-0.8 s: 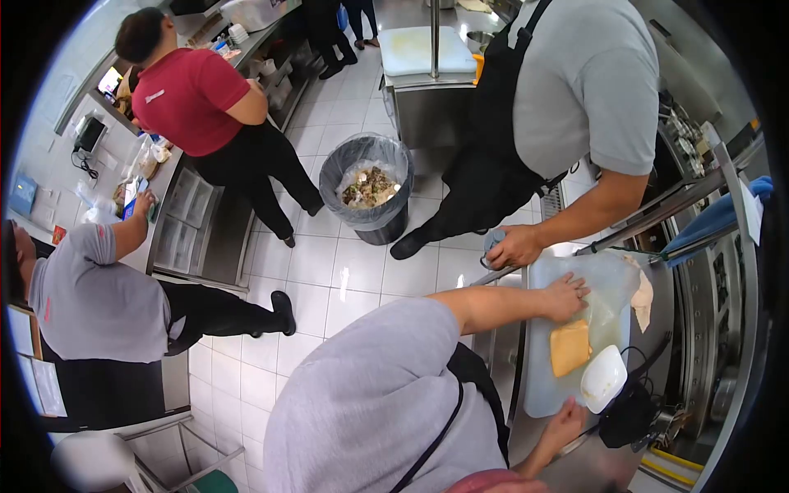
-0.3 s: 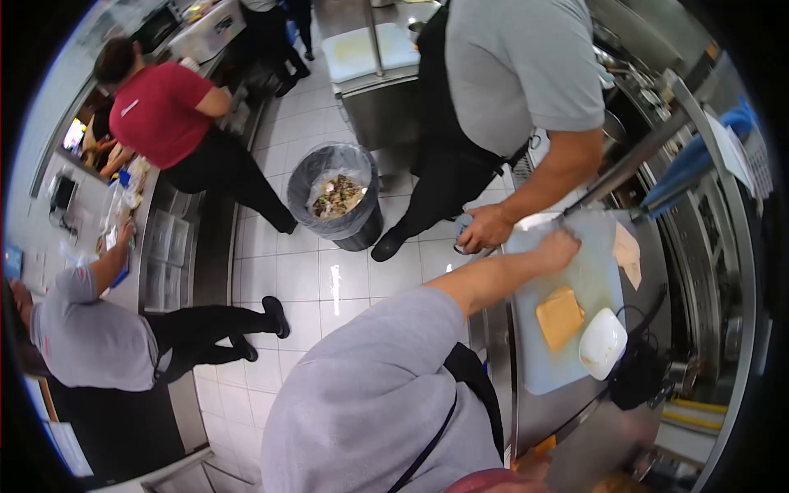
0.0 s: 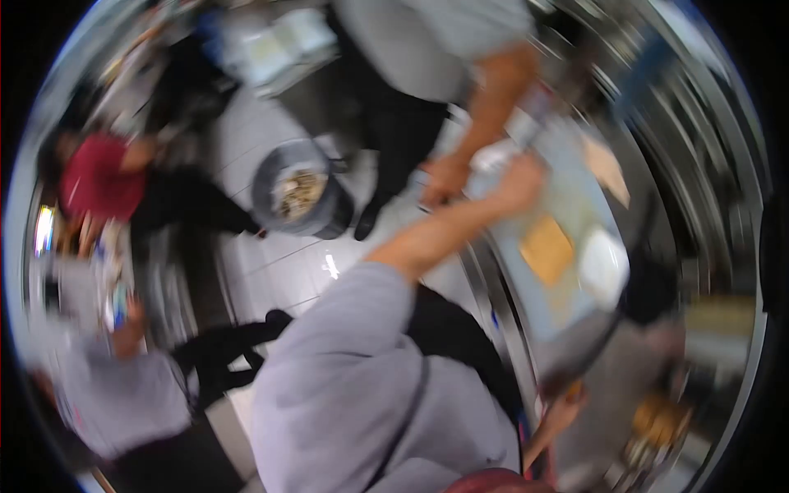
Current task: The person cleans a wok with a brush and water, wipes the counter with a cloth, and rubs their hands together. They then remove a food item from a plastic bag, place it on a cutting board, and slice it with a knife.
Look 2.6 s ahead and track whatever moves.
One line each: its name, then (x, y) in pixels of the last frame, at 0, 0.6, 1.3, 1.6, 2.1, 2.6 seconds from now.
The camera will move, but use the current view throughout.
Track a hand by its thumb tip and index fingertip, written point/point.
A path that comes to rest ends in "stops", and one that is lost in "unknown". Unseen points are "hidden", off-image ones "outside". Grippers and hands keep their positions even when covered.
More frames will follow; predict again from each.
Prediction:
large knife with yellow handle: (590, 357) (582, 329) (559, 323) (554, 322) (547, 303) (540, 291)
clear plastic bag: (530, 148) (556, 166) (570, 163) (561, 161) stops
left hand: (533, 181)/(536, 170) (533, 206)/(551, 196) (566, 201)/(571, 192) (551, 211)/(552, 209) (544, 223)/(553, 217) (554, 214)/(554, 208)
right hand: (569, 387)/(584, 384) (556, 358)/(558, 356) (538, 350)/(538, 355) (535, 345)/(542, 343) (536, 327)/(547, 323) (527, 319)/(533, 318)

